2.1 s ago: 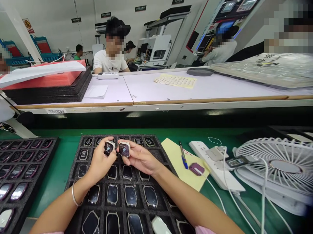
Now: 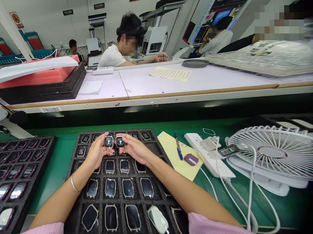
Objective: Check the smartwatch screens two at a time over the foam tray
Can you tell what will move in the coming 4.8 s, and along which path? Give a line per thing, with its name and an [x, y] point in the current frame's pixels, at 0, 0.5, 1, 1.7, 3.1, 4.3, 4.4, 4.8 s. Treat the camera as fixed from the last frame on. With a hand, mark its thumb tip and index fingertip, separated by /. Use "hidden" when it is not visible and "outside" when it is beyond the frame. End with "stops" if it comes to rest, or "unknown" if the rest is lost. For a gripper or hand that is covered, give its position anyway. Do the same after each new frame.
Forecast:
silver smartwatch: [109, 142] [110, 140] [110, 143] [110, 142] [111, 143] [79, 201] hidden [89, 127]
silver smartwatch: [120, 142] [120, 140] [120, 142] [120, 142] [121, 142] [147, 232] hidden [121, 124]
left hand: [105, 136]/[108, 133] [111, 143]/[109, 132] stops
right hand: [120, 137]/[117, 136] [121, 145]/[117, 135] [119, 144]/[117, 137] [119, 147]/[117, 137] [120, 144]/[118, 137] unknown

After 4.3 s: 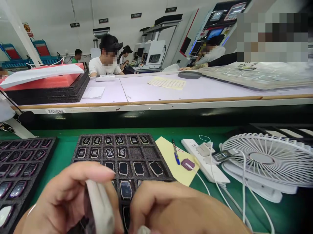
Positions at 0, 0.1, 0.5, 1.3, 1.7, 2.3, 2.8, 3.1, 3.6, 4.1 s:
silver smartwatch: [91, 173] [81, 186] [94, 125] [101, 122] [105, 123] [109, 124] stops
silver smartwatch: [141, 203] [150, 227] [122, 124] [124, 123] [122, 124] stops

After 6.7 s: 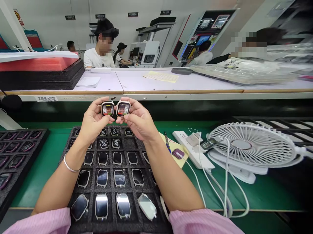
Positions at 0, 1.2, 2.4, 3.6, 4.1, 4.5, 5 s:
silver smartwatch: [108, 109] [95, 20] [101, 116] [104, 130] [105, 133] [106, 135] [107, 137]
silver smartwatch: [123, 109] [134, 18] [121, 114] [122, 128] [123, 131] [123, 133] [124, 136]
left hand: [111, 117]/[108, 99] [105, 41]/outside [109, 122]/[103, 103] [105, 134]/[106, 121] unknown
right hand: [123, 118]/[121, 100] [137, 36]/outside [123, 118]/[117, 104] [122, 133]/[118, 119] unknown

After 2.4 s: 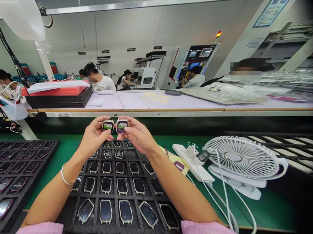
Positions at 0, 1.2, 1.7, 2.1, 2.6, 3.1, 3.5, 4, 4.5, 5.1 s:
silver smartwatch: [108, 127] [110, 138] [111, 140] [111, 142] [112, 145] [130, 152] [135, 154] stops
silver smartwatch: [122, 126] [124, 136] [124, 139] [125, 141] [125, 144] [142, 152] [145, 152] [146, 156] stops
silver smartwatch: [82, 168] [82, 168] [82, 168] [82, 168] [82, 168] [82, 168] [82, 168] [82, 168] [82, 165] [107, 149]
silver smartwatch: [94, 167] [94, 167] [94, 167] [94, 167] [94, 167] [94, 167] [94, 167] [94, 167] [94, 167] [115, 155]
left hand: [114, 131]/[110, 118] [111, 140]/[112, 131] unknown
right hand: [124, 128]/[119, 119] [123, 140]/[120, 129] unknown

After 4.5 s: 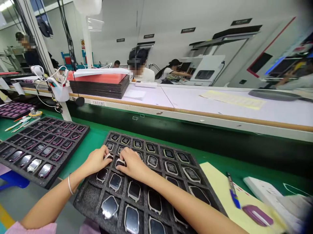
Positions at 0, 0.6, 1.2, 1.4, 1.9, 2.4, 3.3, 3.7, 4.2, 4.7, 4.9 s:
silver smartwatch: [109, 157] [143, 151] [138, 156] [137, 156] [137, 156] [136, 157] [138, 157] [138, 157] [139, 157] [138, 157] [136, 155]
silver smartwatch: [120, 163] [153, 161] [153, 161] [153, 161] [155, 162] [156, 162] [156, 161] [157, 162] [157, 161] [157, 162] [156, 158]
left hand: [110, 158]/[108, 156] [152, 157]/[148, 151] [142, 160]/[143, 150] [145, 160]/[142, 151] [144, 161]/[143, 152] [143, 162]/[142, 152] [146, 161]/[144, 152] [147, 162]/[145, 153] [148, 161]/[144, 152] [147, 162]/[145, 153] [147, 159]/[142, 149]
right hand: [118, 166]/[119, 163] [154, 160]/[147, 154] [157, 165]/[148, 153] [157, 165]/[146, 153] [160, 166]/[148, 154] [161, 165]/[149, 153] [161, 164]/[149, 153] [161, 165]/[149, 153] [162, 165]/[150, 153] [162, 165]/[150, 154] [162, 159]/[150, 149]

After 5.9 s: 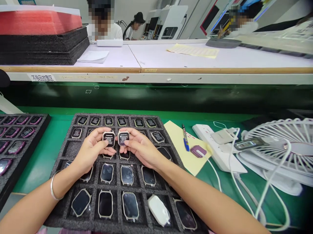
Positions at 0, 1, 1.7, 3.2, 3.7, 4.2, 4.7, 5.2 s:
silver smartwatch: [109, 139] [109, 142] [111, 141] [110, 139] [127, 203] [91, 154] [102, 131] [102, 136]
silver smartwatch: [123, 138] [124, 140] [125, 140] [124, 139] [121, 136] [146, 209] [131, 120] [125, 134]
left hand: [112, 141]/[109, 131] [113, 142]/[110, 135] [110, 137]/[112, 133] [114, 146]/[112, 131] outside/[143, 201] [96, 173]/[96, 132] [112, 139]/[106, 121] [108, 143]/[104, 128]

